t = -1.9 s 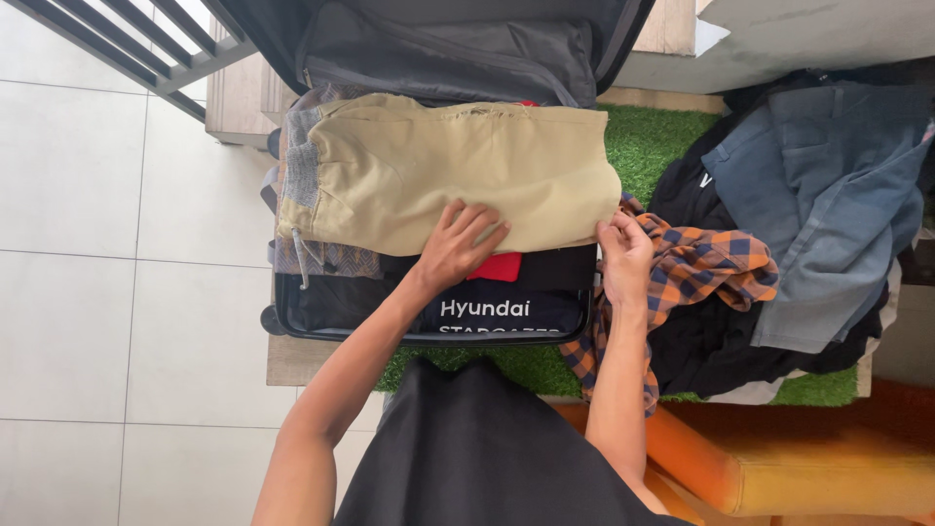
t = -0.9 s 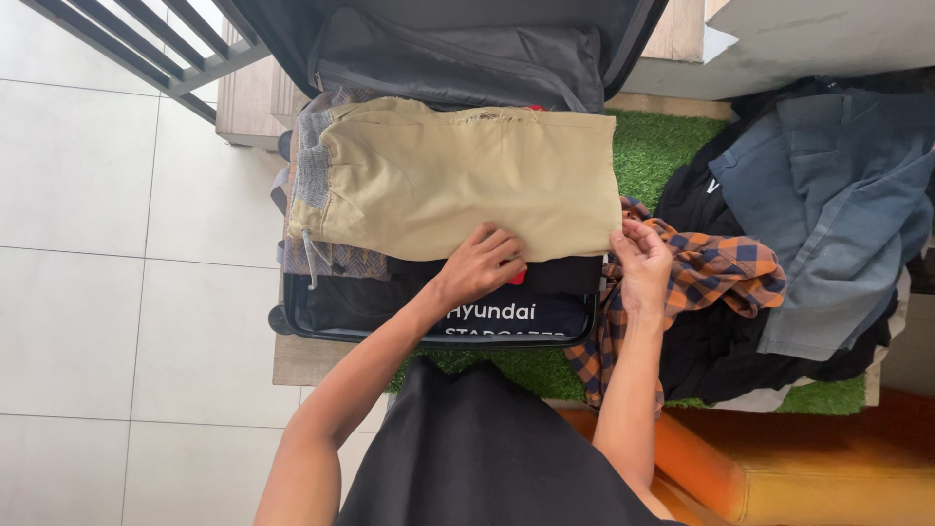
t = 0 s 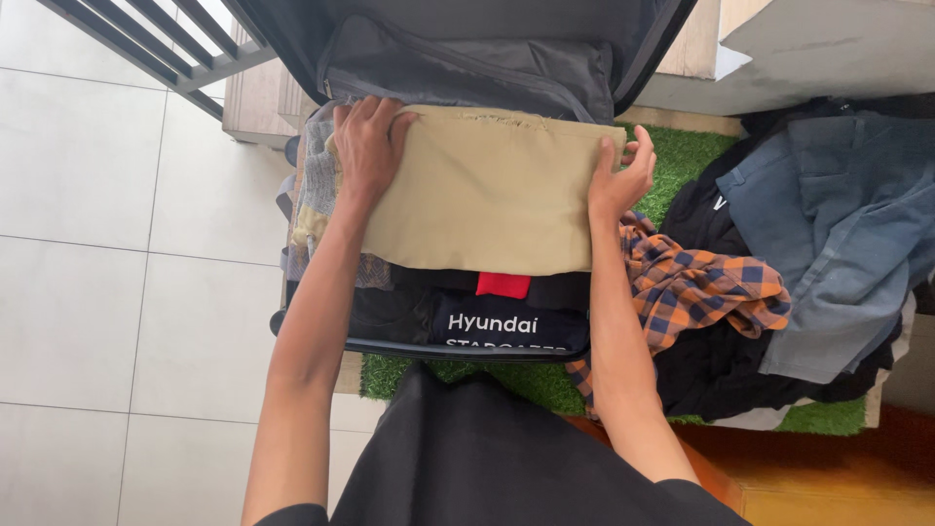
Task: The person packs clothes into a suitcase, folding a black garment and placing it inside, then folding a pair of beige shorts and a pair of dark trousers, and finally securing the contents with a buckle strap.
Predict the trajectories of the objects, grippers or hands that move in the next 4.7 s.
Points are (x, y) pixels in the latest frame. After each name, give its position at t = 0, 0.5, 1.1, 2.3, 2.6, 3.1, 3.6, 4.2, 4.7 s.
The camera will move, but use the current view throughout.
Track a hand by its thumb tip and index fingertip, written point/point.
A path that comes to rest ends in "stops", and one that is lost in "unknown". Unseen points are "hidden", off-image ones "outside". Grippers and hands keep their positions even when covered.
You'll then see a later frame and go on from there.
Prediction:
beige drawstring shorts: (465, 190) (465, 189) (469, 189) (462, 198) (468, 198) (474, 198) (470, 202) (469, 213) (467, 221)
left hand: (411, 115)/(399, 109) (423, 122)/(398, 111) (456, 201)/(442, 145) (542, 261)/(531, 208) (542, 263)/(531, 212) (544, 271)/(536, 218) (451, 294)/(445, 244) (330, 265)/(340, 245) (416, 252)/(419, 223)
right hand: (609, 143)/(627, 137) (613, 128)/(621, 134) (574, 167)/(606, 141) (603, 224)/(617, 224) (611, 226)/(621, 221) (609, 237)/(619, 218) (613, 223)/(606, 210) (617, 244)/(617, 222) (618, 253)/(611, 228)

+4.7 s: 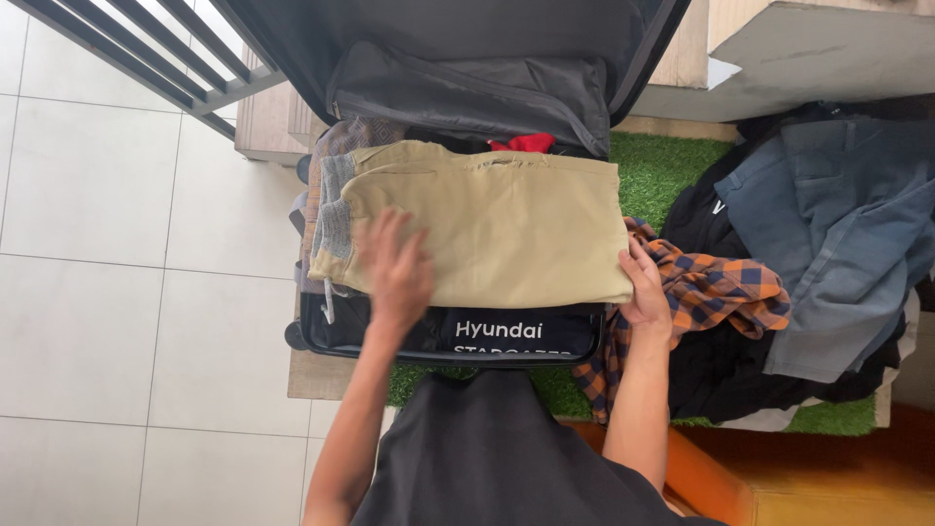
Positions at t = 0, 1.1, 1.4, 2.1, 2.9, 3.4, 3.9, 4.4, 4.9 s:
beige drawstring shorts: (472, 226) (450, 233) (456, 224) (455, 224) (452, 224) (432, 228) (450, 229) (432, 229) (396, 218)
left hand: (423, 257)/(425, 229) (584, 210)/(569, 196) (538, 193)/(549, 192) (549, 221)/(530, 192) (530, 260)/(535, 225) (511, 221)/(511, 207) (488, 251)/(470, 221) (459, 276)/(466, 253) (399, 244)/(382, 228)
right hand: (620, 253)/(613, 230) (546, 270)/(573, 210) (506, 294)/(530, 252) (521, 293)/(588, 252) (532, 295)/(553, 263) (485, 300)/(486, 266) (517, 279)/(539, 267) (474, 283)/(493, 256) (385, 313)/(397, 269)

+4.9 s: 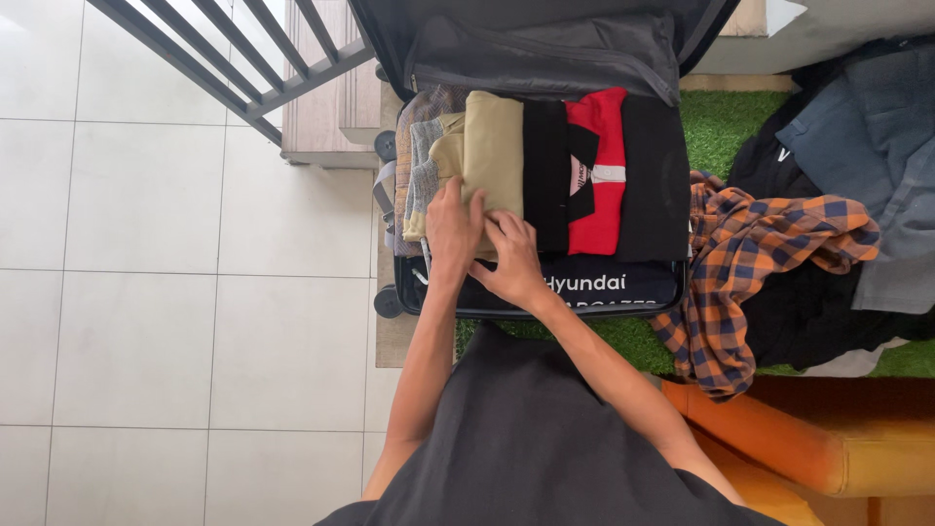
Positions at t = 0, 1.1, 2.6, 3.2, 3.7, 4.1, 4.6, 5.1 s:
beige drawstring shorts: (479, 168) (407, 168) (619, 277) (603, 287) (626, 297) (589, 266) (610, 278) (604, 278)
left hand: (484, 192)/(464, 181) (397, 181)/(398, 175) (572, 282)/(570, 244) (556, 290)/(544, 264) (649, 295)/(641, 226) (567, 250)/(546, 224) (566, 292)/(554, 256) (563, 270)/(552, 255)
right hand: (471, 262)/(482, 218) (391, 255)/(414, 201) (659, 286)/(675, 252) (670, 268)/(655, 261) (622, 271)/(620, 232) (638, 312)/(632, 261) (683, 272)/(664, 265) (661, 268)/(664, 249)

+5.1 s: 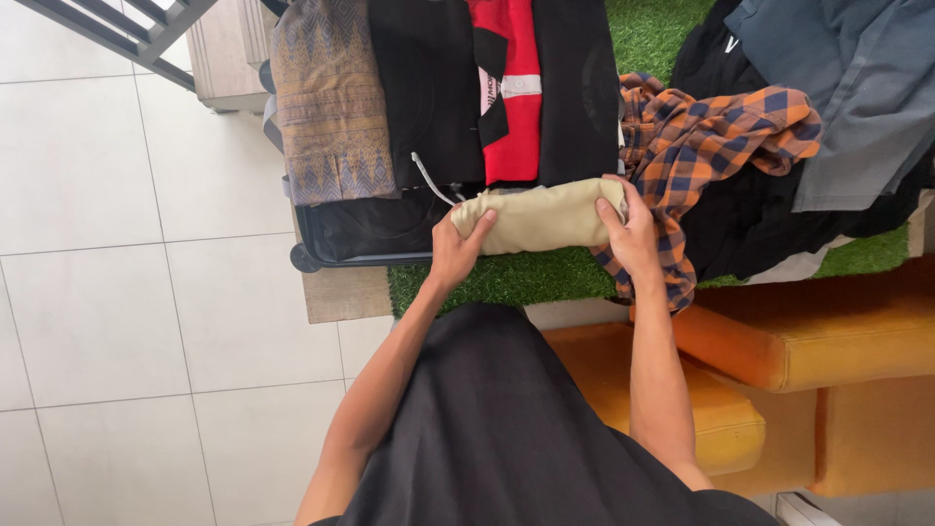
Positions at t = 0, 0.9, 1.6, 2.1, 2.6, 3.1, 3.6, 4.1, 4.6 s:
left hand: (492, 214)/(483, 198) (486, 197)/(462, 191) (499, 219)/(492, 181) (515, 237)/(496, 180) (556, 240)/(571, 193) (554, 239)/(568, 190) (540, 245)/(552, 196) (491, 251)/(484, 198) (496, 260)/(465, 202)
right hand: (597, 201)/(602, 180) (613, 195)/(613, 193) (608, 189)/(599, 181) (620, 174)/(616, 173) (608, 228)/(610, 224) (620, 216)/(643, 189) (602, 209)/(616, 179) (618, 177)/(627, 152) (615, 177)/(623, 157)

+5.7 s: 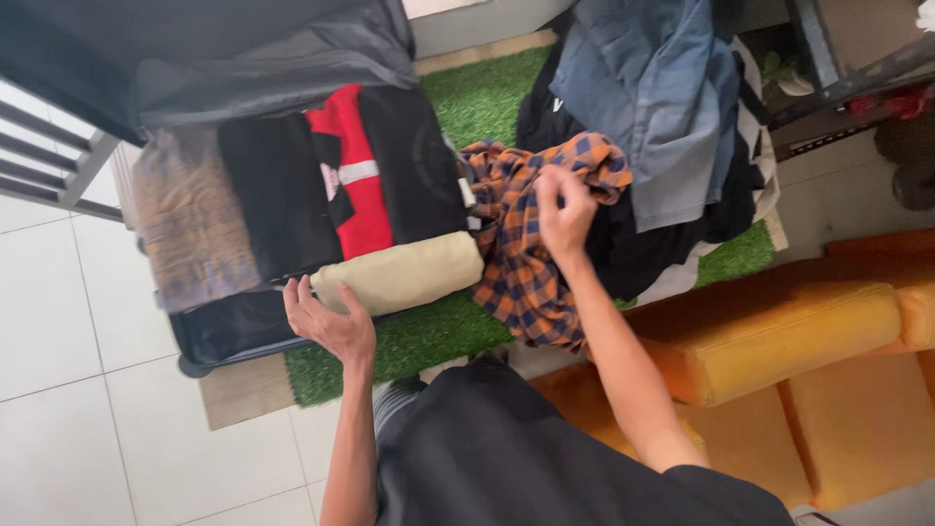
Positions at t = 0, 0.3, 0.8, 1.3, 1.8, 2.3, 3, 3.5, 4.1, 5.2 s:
dark blue-gray shorts: (650, 91) (650, 91) (650, 77) (695, 127) (582, 237) (577, 293) (562, 328) (525, 450) (365, 491) (294, 427)
left hand: (342, 285)/(305, 279) (443, 247)/(410, 218) (438, 238)/(410, 216) (542, 233)/(538, 192) (529, 232)/(531, 219) (538, 320)/(548, 284) (509, 389)/(532, 338) (467, 431)/(434, 329) (309, 425)/(322, 412) (156, 445)/(185, 428)
right hand: (545, 180)/(548, 172) (623, 116)/(693, 81) (724, 95)/(725, 87) (661, 197)/(701, 152) (526, 321)/(540, 285) (678, 284)/(670, 275) (523, 367)/(590, 324) (590, 388)/(596, 351) (439, 388)/(430, 334) (462, 318)/(464, 313)

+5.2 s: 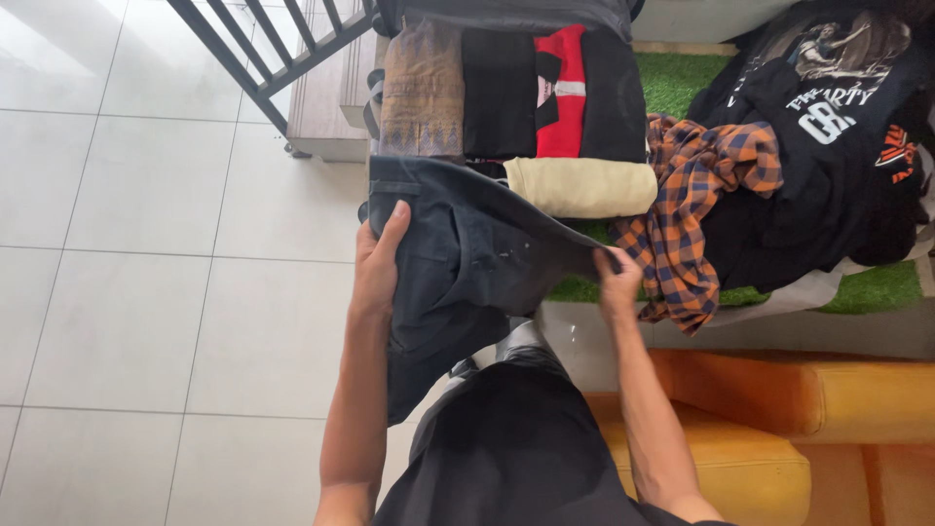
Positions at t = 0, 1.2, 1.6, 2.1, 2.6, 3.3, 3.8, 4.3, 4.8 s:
dark blue-gray shorts: (467, 263) (522, 117) (503, 152) (516, 112) (495, 144) (494, 140) (497, 147) (496, 138) (497, 131)
left hand: (400, 207)/(415, 209) (401, 67)/(408, 75) (403, 79)/(401, 89) (393, 33)/(392, 32) (375, 63)/(368, 67) (376, 220)/(348, 227) (420, 244)/(414, 241) (411, 211)/(393, 199) (397, 166)/(384, 156)
right hand: (596, 252)/(595, 251) (709, 32)/(718, 26) (643, 61)/(637, 75) (660, 57)/(656, 55) (640, 65)/(629, 74) (635, 117)/(647, 108) (543, 200)/(557, 186) (571, 147)/(580, 132) (570, 112)/(576, 104)

